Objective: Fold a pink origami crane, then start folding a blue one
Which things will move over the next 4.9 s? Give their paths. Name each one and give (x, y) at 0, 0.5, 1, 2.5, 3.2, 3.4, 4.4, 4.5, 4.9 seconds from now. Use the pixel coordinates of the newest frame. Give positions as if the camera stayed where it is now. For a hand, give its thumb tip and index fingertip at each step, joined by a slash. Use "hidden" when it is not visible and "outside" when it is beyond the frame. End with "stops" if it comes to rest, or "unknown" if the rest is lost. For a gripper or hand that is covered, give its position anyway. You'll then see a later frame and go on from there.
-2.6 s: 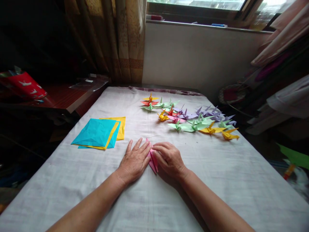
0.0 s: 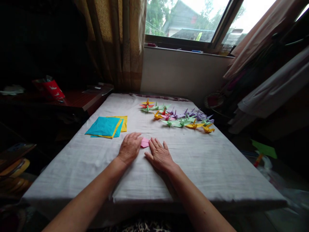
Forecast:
left hand: (140, 143)/(142, 139) (142, 151)/(144, 142) (138, 152)/(140, 142) (143, 148)/(145, 146) (142, 144)/(141, 146) stops
right hand: (144, 152)/(148, 141) (144, 152)/(148, 141) (150, 150)/(155, 140) (150, 154)/(152, 142) (146, 146)/(146, 147) (146, 145)/(147, 148) (145, 143)/(147, 146) stops

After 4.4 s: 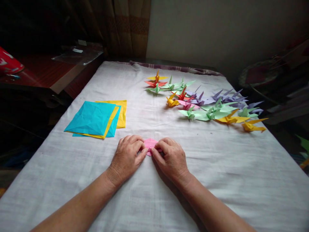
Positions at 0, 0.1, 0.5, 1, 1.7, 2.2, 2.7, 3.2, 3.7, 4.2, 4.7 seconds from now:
folded pink origami paper: (150, 146) (150, 146) (149, 146) (149, 147) (149, 145) (153, 140) (154, 141) (154, 145) stops
left hand: (145, 148)/(143, 152) (145, 148)/(143, 152) (145, 148)/(144, 150) (145, 148)/(144, 148) (146, 159)/(152, 155) (149, 157)/(152, 144) (159, 158)/(154, 142) (146, 149)/(156, 143) (150, 150)/(151, 150) (149, 149)/(150, 150) (151, 147)/(149, 149)
right hand: (152, 148)/(155, 152) (152, 148)/(155, 152) (154, 147)/(155, 150) (155, 148)/(157, 151) (158, 147)/(159, 149) (159, 151)/(159, 155) (167, 146)/(163, 143) (161, 152)/(157, 147) (157, 151)/(156, 149) (158, 149)/(155, 147) (157, 145)/(157, 146)

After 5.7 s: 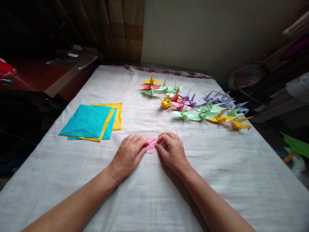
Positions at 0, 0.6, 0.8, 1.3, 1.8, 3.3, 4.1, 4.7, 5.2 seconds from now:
folded pink origami paper: (151, 145) (151, 145) (151, 145) (150, 143) (150, 144) (147, 151) (146, 148) (147, 147) (147, 145)
left hand: (147, 148)/(149, 145) (148, 149)/(149, 149) (149, 153)/(150, 150) (149, 151)/(149, 148) (147, 148)/(146, 149) (144, 155)/(146, 152) (146, 154)/(146, 152) (146, 153)/(144, 153) (144, 149)/(142, 151)
right hand: (157, 144)/(157, 144) (157, 146)/(153, 143) (156, 149)/(153, 145) (155, 145)/(153, 143) (154, 145)/(151, 144) (153, 149)/(151, 149) (152, 153)/(148, 154) (149, 155)/(149, 155) (150, 149)/(151, 152)

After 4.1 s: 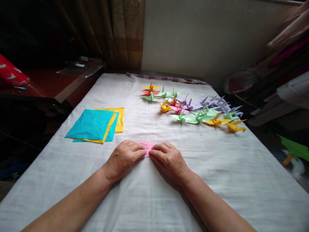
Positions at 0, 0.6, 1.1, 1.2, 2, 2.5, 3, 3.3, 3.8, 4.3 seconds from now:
folded pink origami paper: (147, 149) (148, 148) (148, 146) (147, 146) (148, 147) (148, 146) (150, 145) (151, 146) stops
left hand: (147, 154)/(147, 153) (147, 154)/(145, 154) (145, 149)/(143, 152) (145, 149)/(143, 152) (142, 149)/(142, 149) (144, 154)/(149, 153) (149, 157)/(149, 149) (156, 162)/(150, 147) (148, 150)/(155, 145) (152, 152)/(152, 148)
right hand: (152, 154)/(149, 155) (150, 155)/(150, 156) (150, 150)/(152, 153) (150, 150)/(152, 153) (153, 150)/(155, 152) (153, 149)/(153, 150) (156, 152)/(155, 155) (158, 149)/(153, 148) stops

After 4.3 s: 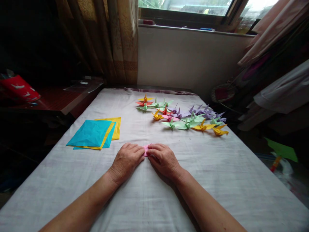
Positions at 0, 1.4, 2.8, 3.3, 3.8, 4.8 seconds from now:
left hand: (145, 156)/(146, 153) (142, 150)/(140, 152) (142, 153)/(145, 152) (142, 151)/(144, 150) (141, 148)/(142, 146) (137, 152)/(146, 147)
right hand: (149, 155)/(145, 154) (148, 149)/(148, 153) (150, 150)/(145, 152) (147, 152)/(145, 151) (148, 147)/(147, 148) (151, 145)/(149, 145)

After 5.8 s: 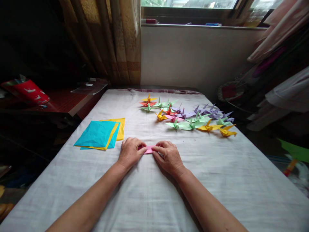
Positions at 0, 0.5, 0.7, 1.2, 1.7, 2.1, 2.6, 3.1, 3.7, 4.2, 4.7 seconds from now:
folded pink origami paper: (149, 150) (150, 150) (151, 150) (150, 150) (150, 149) (147, 142) (151, 146) (150, 148) (149, 149) (150, 151) (150, 156)
left hand: (146, 148)/(146, 148) (145, 148)/(146, 148) (145, 148)/(146, 149) (147, 149)/(148, 148) (145, 149)/(146, 150) (144, 144)/(143, 145) (150, 148)/(148, 149) (152, 147)/(149, 145) (152, 147)/(148, 145) (155, 152)/(151, 147) (154, 158)/(152, 153)
right hand: (154, 151)/(151, 149) (156, 151)/(155, 147) (155, 151)/(154, 147) (156, 151)/(154, 146) (157, 149)/(157, 140) (154, 149)/(155, 151) (153, 149)/(153, 153) (152, 148)/(153, 147) (152, 148)/(152, 143) (153, 149)/(151, 149) (155, 147)/(157, 150)

